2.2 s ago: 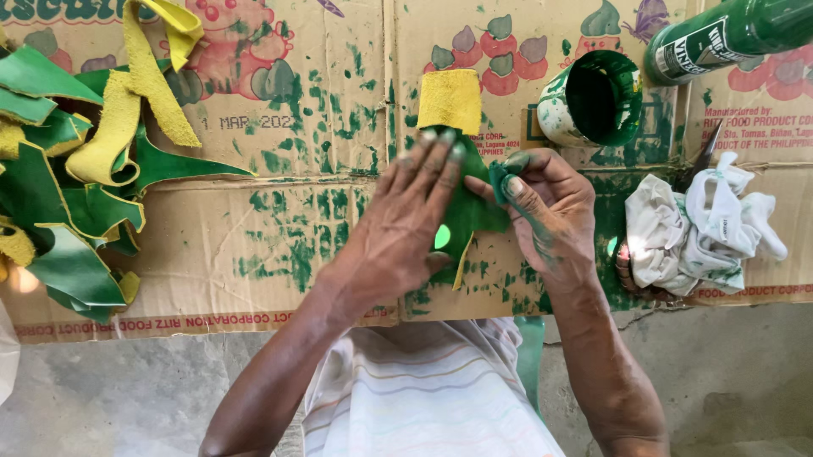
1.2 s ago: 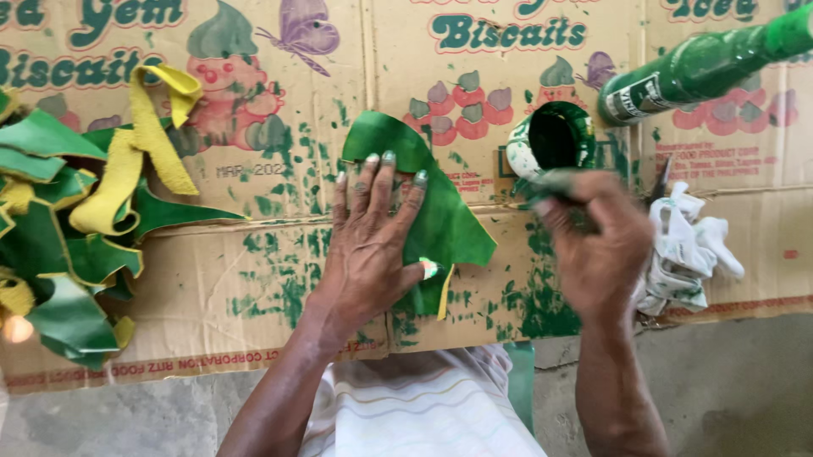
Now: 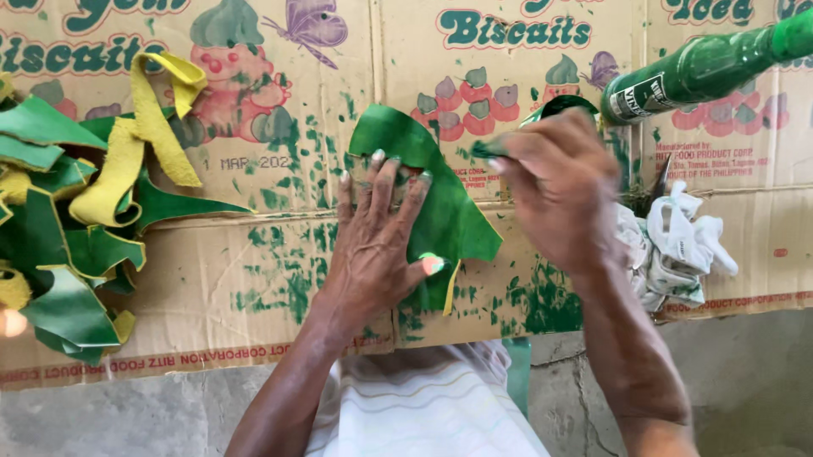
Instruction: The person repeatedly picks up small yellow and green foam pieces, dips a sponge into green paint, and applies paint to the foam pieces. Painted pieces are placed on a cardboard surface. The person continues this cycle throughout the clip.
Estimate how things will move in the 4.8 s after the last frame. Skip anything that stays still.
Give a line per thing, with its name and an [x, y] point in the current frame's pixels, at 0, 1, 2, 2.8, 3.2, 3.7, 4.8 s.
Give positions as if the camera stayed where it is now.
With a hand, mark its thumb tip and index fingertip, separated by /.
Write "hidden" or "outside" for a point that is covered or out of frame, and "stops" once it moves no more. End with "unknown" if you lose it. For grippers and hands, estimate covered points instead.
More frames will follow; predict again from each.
wide hook-shaped green foam piece: [443, 213] [440, 225] [438, 219] [430, 223] [434, 219] [443, 218] [445, 213]
small green paint-soaked sponge: [484, 150] [406, 127] [371, 103] [357, 138] [362, 120] [398, 90] [395, 173]
left hand: [439, 269]/[424, 178] [442, 266]/[409, 185] [439, 267]/[403, 183] [418, 266]/[387, 194] [422, 269]/[391, 195] [422, 270]/[399, 199] [425, 265]/[400, 195]
right hand: [495, 151]/[498, 146] [411, 135]/[408, 123] [379, 112]/[381, 97] [366, 143]/[364, 132] [373, 129]/[373, 111] [412, 94]/[409, 79] [404, 166]/[388, 166]

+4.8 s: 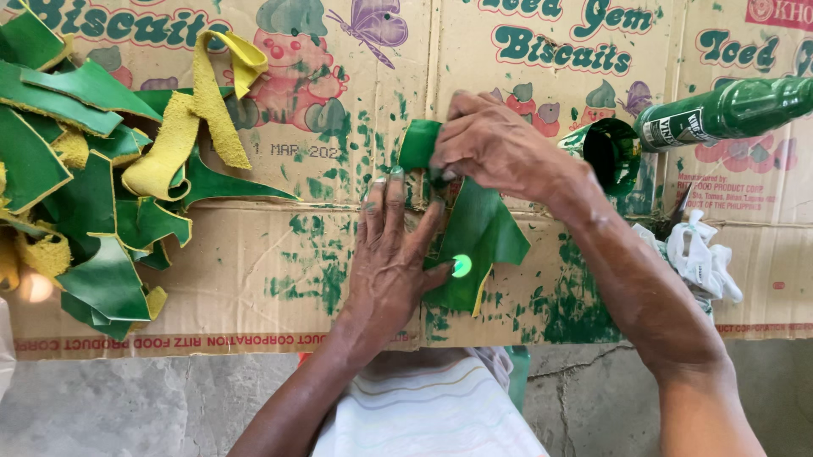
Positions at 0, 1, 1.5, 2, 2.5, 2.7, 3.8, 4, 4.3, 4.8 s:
wide hook-shaped green foam piece: [479, 221] [481, 222] [480, 224] [478, 229] [478, 234] [474, 227] [475, 239] [485, 216] [485, 232] [487, 227]
small green paint-soaked sponge: [437, 179] [475, 142] [484, 167] [468, 165] [480, 195] [485, 224] [472, 197] [461, 250] [453, 264] [439, 287]
left hand: [453, 269]/[438, 200] [421, 251]/[460, 200] [425, 246]/[455, 200] [425, 251]/[456, 206] [448, 254]/[443, 202] [452, 256]/[437, 201] [404, 269]/[448, 219] [401, 266]/[448, 217] [414, 269]/[447, 219] [412, 272]/[449, 225]
right hand: [447, 173]/[433, 172] [483, 147]/[476, 134] [485, 179]/[486, 169] [470, 175]/[467, 166] [484, 205]/[488, 194] [486, 235]/[487, 223] [480, 205]/[483, 193] [467, 251]/[465, 242] [456, 314]/[448, 307] [452, 300]/[447, 287]

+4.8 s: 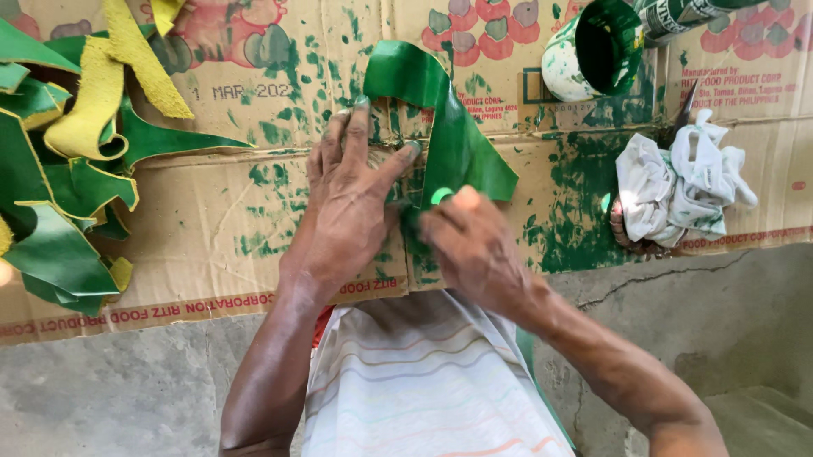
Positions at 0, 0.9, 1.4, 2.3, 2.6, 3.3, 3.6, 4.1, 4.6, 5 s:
small green paint-soaked sponge: [413, 221] [558, 40] [510, 70] [443, 111] hidden hidden hidden hidden hidden hidden
left hand: [381, 208]/[414, 150] [398, 221]/[406, 142] [401, 216]/[412, 142] [396, 213]/[408, 140] [398, 214]/[409, 139] [398, 218]/[410, 139] [397, 218]/[411, 140] [390, 210]/[413, 142] [403, 215]/[410, 141] [412, 219]/[406, 137]
right hand: [428, 234]/[420, 219] [580, 52]/[585, 49] [596, 21]/[599, 37] [460, 114]/[457, 109] [478, 231]/[455, 222] [488, 176]/[466, 168] [490, 173]/[465, 162] [480, 245]/[468, 236] [477, 189]/[477, 183] [453, 203]/[449, 189]

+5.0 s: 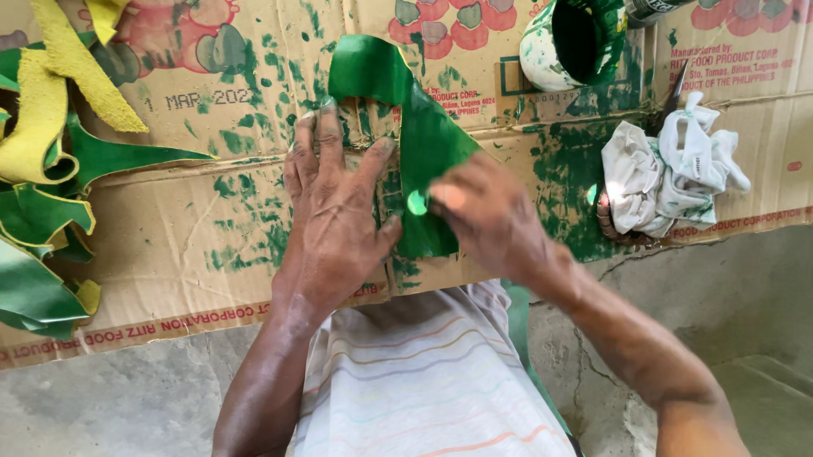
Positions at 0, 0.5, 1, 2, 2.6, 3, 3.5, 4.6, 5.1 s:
wide hook-shaped green foam piece: [429, 147] [433, 151] [439, 148] [437, 154] [434, 159] [438, 160] [438, 159] [438, 164] [431, 161]
small green paint-soaked sponge: hidden [460, 132] [416, 224] [475, 145] [439, 128] [500, 209] [492, 210] [493, 203] [483, 251]
left hand: [398, 226]/[386, 140] [399, 224]/[389, 145] [374, 214]/[392, 144] [385, 226]/[394, 144] [374, 225]/[398, 136] [369, 222]/[399, 137] [371, 219]/[401, 135] [371, 225]/[400, 142] [365, 214]/[399, 139]
right hand: [441, 206]/[436, 192] [465, 145]/[470, 138] [432, 236]/[419, 219] [485, 154]/[476, 142] [457, 132]/[445, 123] [516, 210]/[505, 200] [505, 211]/[495, 201] [501, 207]/[491, 202] [461, 210]/[443, 206]

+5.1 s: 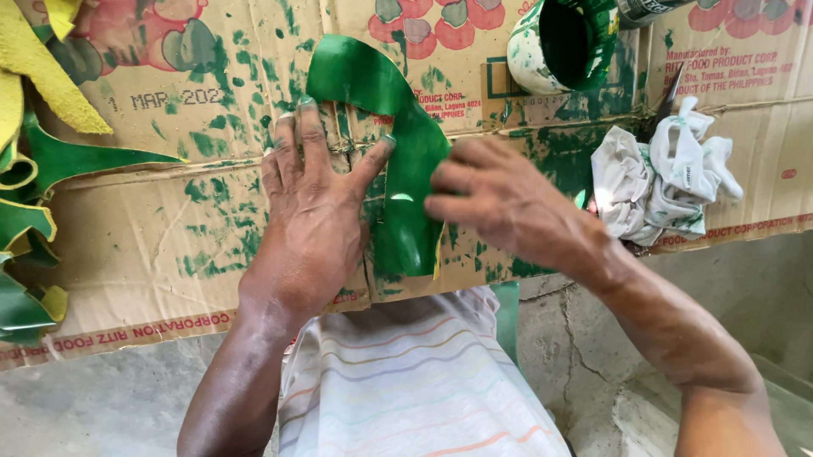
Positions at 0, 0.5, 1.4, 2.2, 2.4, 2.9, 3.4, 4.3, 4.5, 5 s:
wide hook-shaped green foam piece: [418, 160] [422, 159] [427, 151] [437, 153] [440, 152] [430, 178] [382, 149] [338, 120] [307, 85] outside
small green paint-soaked sponge: [471, 254] [459, 307] [394, 339] [497, 268] [492, 252] [479, 225] [475, 207] [389, 142] [350, 106] outside
left hand: [349, 215]/[384, 137] [352, 222]/[382, 142] [365, 206]/[354, 126] [332, 148]/[336, 106] [360, 109]/[408, 34] [376, 128]/[408, 96] [321, 129]/[299, 97] [276, 171]/[276, 113] [259, 134]/[265, 56] [136, 6]/outside
right hand: [449, 211]/[430, 207] [491, 293]/[470, 297] [429, 333]/[406, 325] [516, 277]/[518, 257] [511, 262]/[513, 241] [497, 235]/[496, 210] [489, 215]/[499, 193] [412, 154]/[402, 126] [378, 121]/[366, 82] [205, 9]/outside

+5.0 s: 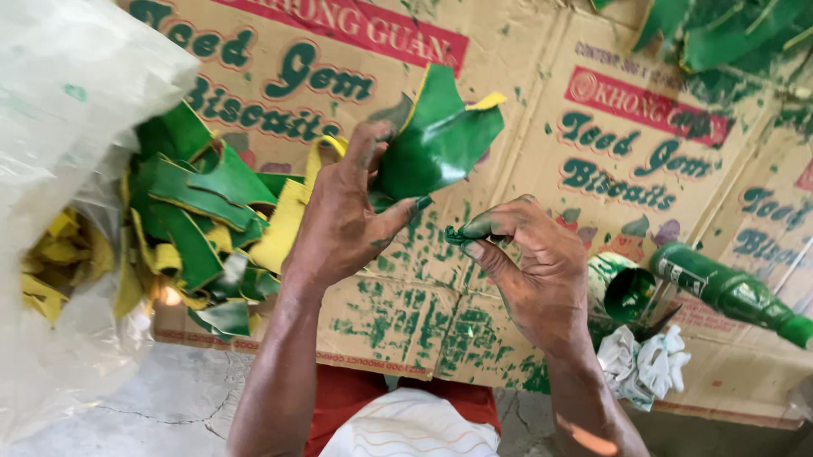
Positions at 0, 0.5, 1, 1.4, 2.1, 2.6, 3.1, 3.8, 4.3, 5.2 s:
wide hook-shaped green foam piece: [429, 140] outside outside hidden hidden hidden hidden hidden hidden hidden
small green paint-soaked sponge: [456, 235] [336, 168] [285, 110] [313, 137] [371, 242] [450, 289] [502, 349] [568, 372] [568, 364] [551, 356]
narrow yellow and green foam strip: [315, 159] [315, 159] [315, 159] [315, 159] [315, 185] [391, 264] [449, 289] [516, 330] [539, 342] [530, 336]
left hand: [410, 206]/[388, 136] outside outside outside [302, 197]/[293, 167] [381, 296]/[364, 233] [435, 306]/[427, 273] [517, 334]/[497, 338] [515, 317]/[522, 310] [497, 337]/[514, 324]
right hand: [467, 248]/[472, 233] [353, 185]/[349, 163] [302, 125]/[302, 100] [325, 150]/[327, 121] [378, 252]/[386, 236] [457, 301]/[466, 280] [506, 356]/[521, 344] [569, 379]/[583, 373] [571, 369]/[581, 367] [557, 358]/[567, 357]

